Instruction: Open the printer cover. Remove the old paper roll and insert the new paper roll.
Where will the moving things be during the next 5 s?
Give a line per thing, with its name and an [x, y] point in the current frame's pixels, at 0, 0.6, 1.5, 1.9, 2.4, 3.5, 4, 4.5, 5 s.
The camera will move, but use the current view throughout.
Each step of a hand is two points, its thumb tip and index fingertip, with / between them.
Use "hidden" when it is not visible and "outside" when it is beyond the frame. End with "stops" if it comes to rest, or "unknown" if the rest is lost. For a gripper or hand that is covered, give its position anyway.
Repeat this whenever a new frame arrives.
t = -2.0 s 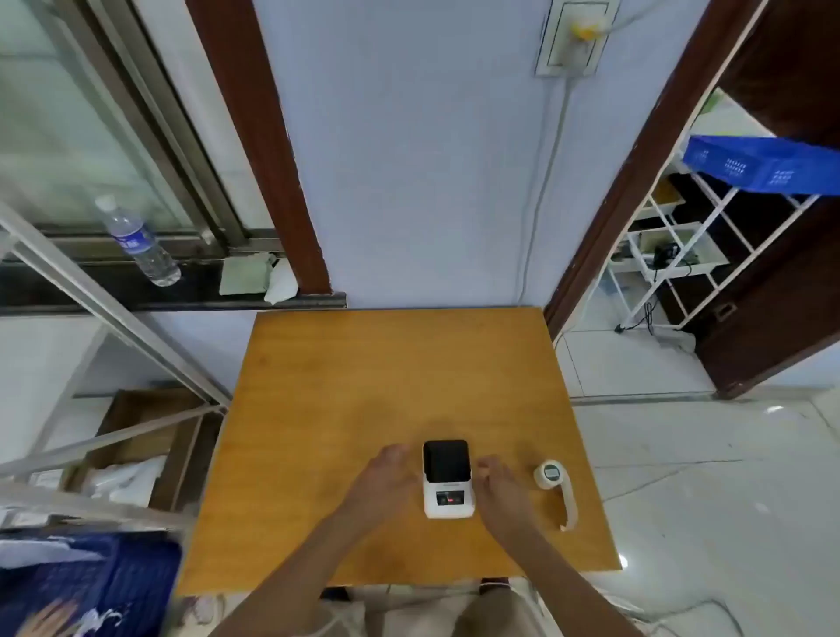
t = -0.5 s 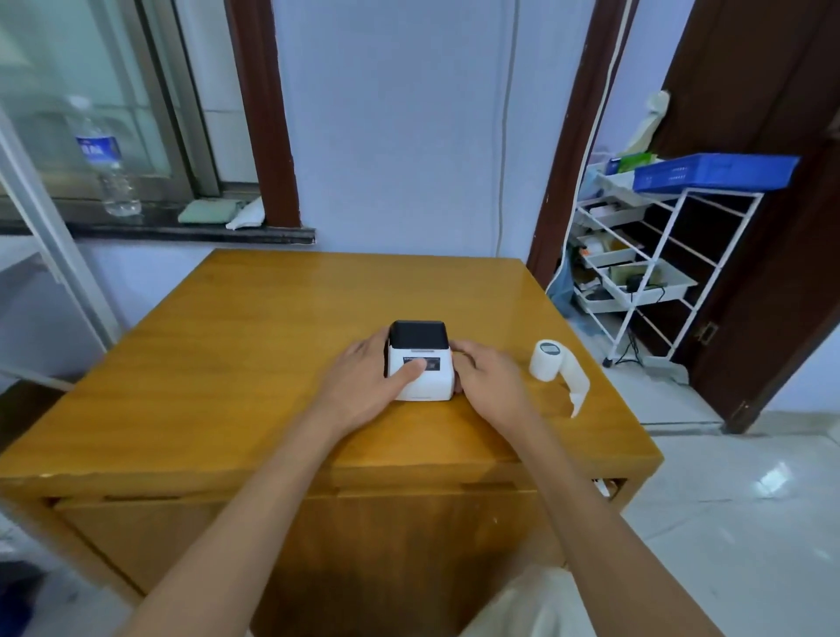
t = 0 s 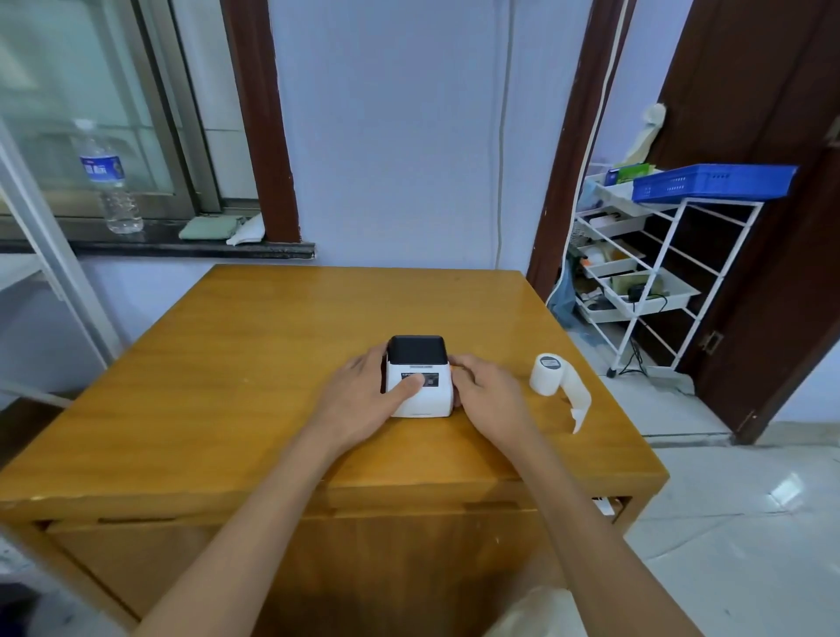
thin white paper roll: hidden hidden hidden hidden hidden [415, 351] [447, 345] [479, 338] [484, 360]
left hand: [420, 371]/[397, 339] [422, 376]/[398, 327] [426, 384]/[414, 334] [428, 383]/[415, 334] [430, 383]/[399, 325] [431, 386]/[396, 356] [429, 386]/[405, 363] [427, 384]/[406, 370] [427, 384]/[406, 371]
right hand: [461, 366]/[446, 355] [461, 368]/[450, 328] [465, 382]/[439, 334] [464, 380]/[440, 333] [460, 366]/[447, 329] [439, 289]/[453, 317] [421, 355]/[415, 359] [484, 336]/[494, 337] [479, 362]/[503, 368]

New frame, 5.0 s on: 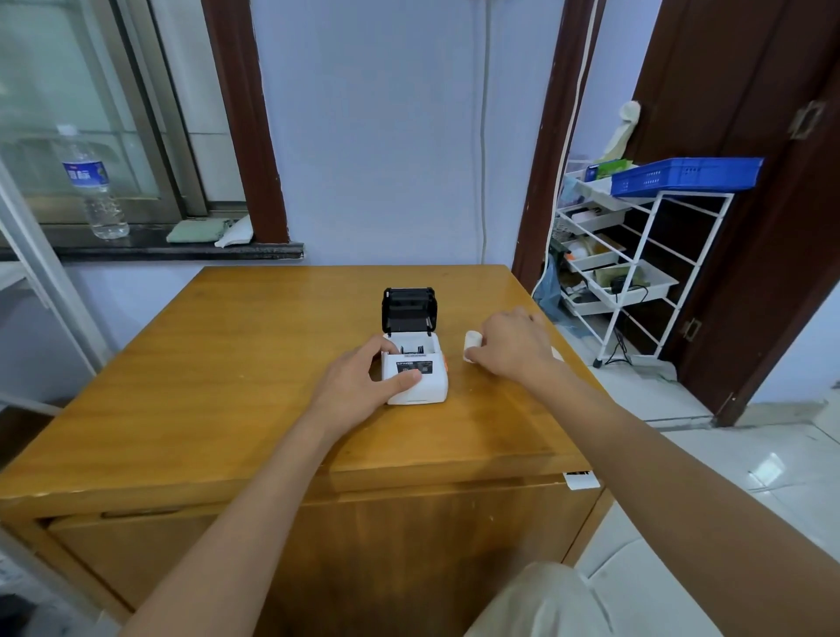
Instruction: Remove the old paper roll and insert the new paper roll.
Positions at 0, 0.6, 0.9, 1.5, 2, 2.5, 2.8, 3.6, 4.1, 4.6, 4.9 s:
thick white paper roll with loose end: [531, 358] [531, 359] [468, 352] [373, 344] [370, 346] [397, 360] [400, 362] [406, 383] [403, 387] [397, 375] [391, 358]
left hand: [419, 370]/[398, 360] [413, 365]/[387, 338] [375, 333]/[366, 335] [382, 343]/[367, 317] [373, 332]/[371, 322] [400, 358]/[400, 336] [396, 348]/[405, 339] [415, 370]/[428, 344] [410, 366]/[426, 347] [392, 370]/[412, 333] [387, 363]/[401, 324]
right hand: [468, 349]/[491, 355] [514, 364]/[542, 357] [451, 368]/[458, 341] [399, 358]/[404, 354] [427, 352]/[393, 370] [389, 378]/[401, 347] [389, 383]/[398, 348] [390, 389]/[408, 369] [383, 395]/[405, 368] [378, 402]/[395, 343] [399, 376]/[410, 341]

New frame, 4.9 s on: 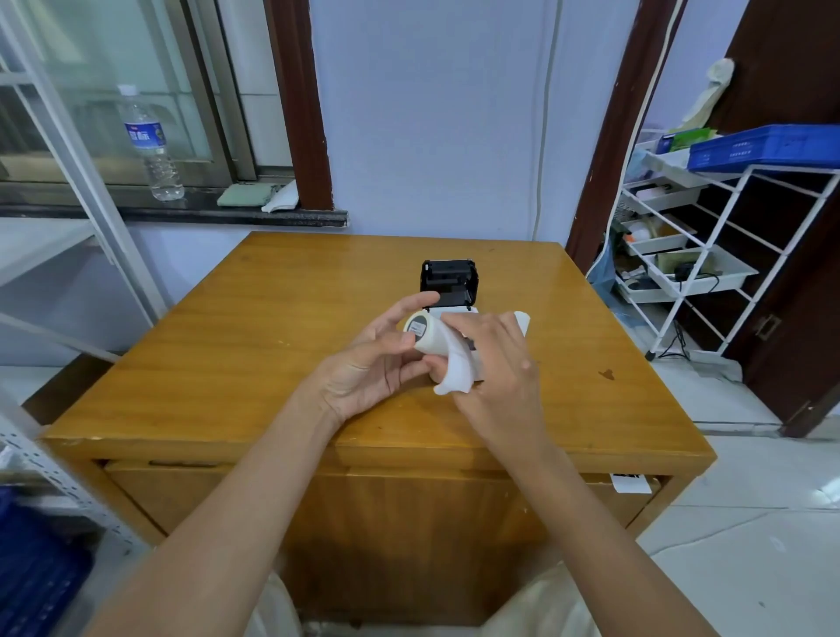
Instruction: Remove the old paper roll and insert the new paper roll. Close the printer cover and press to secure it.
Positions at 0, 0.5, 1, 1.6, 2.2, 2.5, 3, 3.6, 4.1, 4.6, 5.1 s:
white label printer with black cover: [449, 311] [454, 327] [453, 329] [450, 330] [450, 328] [444, 329] [444, 326] [452, 334] [454, 339] [454, 332] [454, 329]
thick white paper roll with loose end: [430, 335] [473, 293] [458, 301] [455, 317] [447, 321] [454, 323] [452, 323] [454, 324] hidden hidden hidden
left hand: [426, 339]/[443, 300] [438, 333]/[440, 311] [451, 341]/[446, 326] [448, 345]/[440, 332] [452, 341]/[428, 315] [452, 341]/[436, 309] [452, 342]/[434, 301] [457, 346]/[412, 286] [466, 357]/[423, 294] [461, 359]/[427, 303] [463, 357]/[433, 308]
right hand: [438, 355]/[452, 318] [476, 303]/[474, 278] [457, 308]/[460, 293] [456, 318]/[466, 309] [449, 330]/[455, 328] [475, 363]/[469, 333] [473, 357]/[468, 340] [465, 269]/[458, 264] [455, 316]/[449, 297] [457, 329]/[455, 315] [458, 322]/[455, 301]

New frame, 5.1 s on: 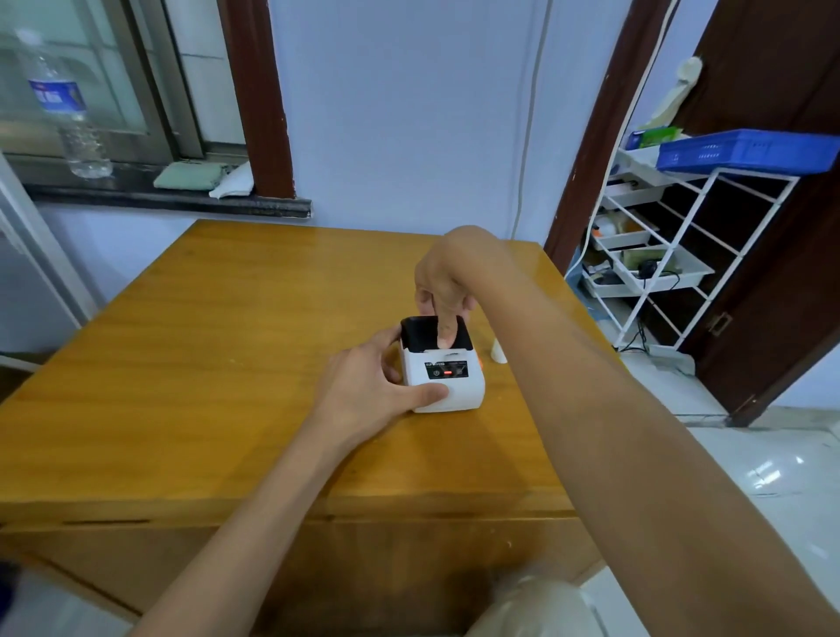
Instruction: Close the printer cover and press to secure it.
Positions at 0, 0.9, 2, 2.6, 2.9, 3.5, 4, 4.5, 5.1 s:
left hand: [448, 386]/[412, 323] [423, 361]/[402, 310] [426, 358]/[396, 320] [428, 358]/[396, 321] [428, 357]/[399, 322] [433, 354]/[405, 320] [428, 357]/[401, 312] stops
right hand: [440, 340]/[436, 313] [469, 363]/[468, 314] [465, 361]/[457, 324] [461, 357]/[457, 318] [461, 358]/[455, 318] [466, 356]/[457, 320] [463, 360]/[458, 323] [460, 364]/[466, 321] [458, 364]/[466, 320]

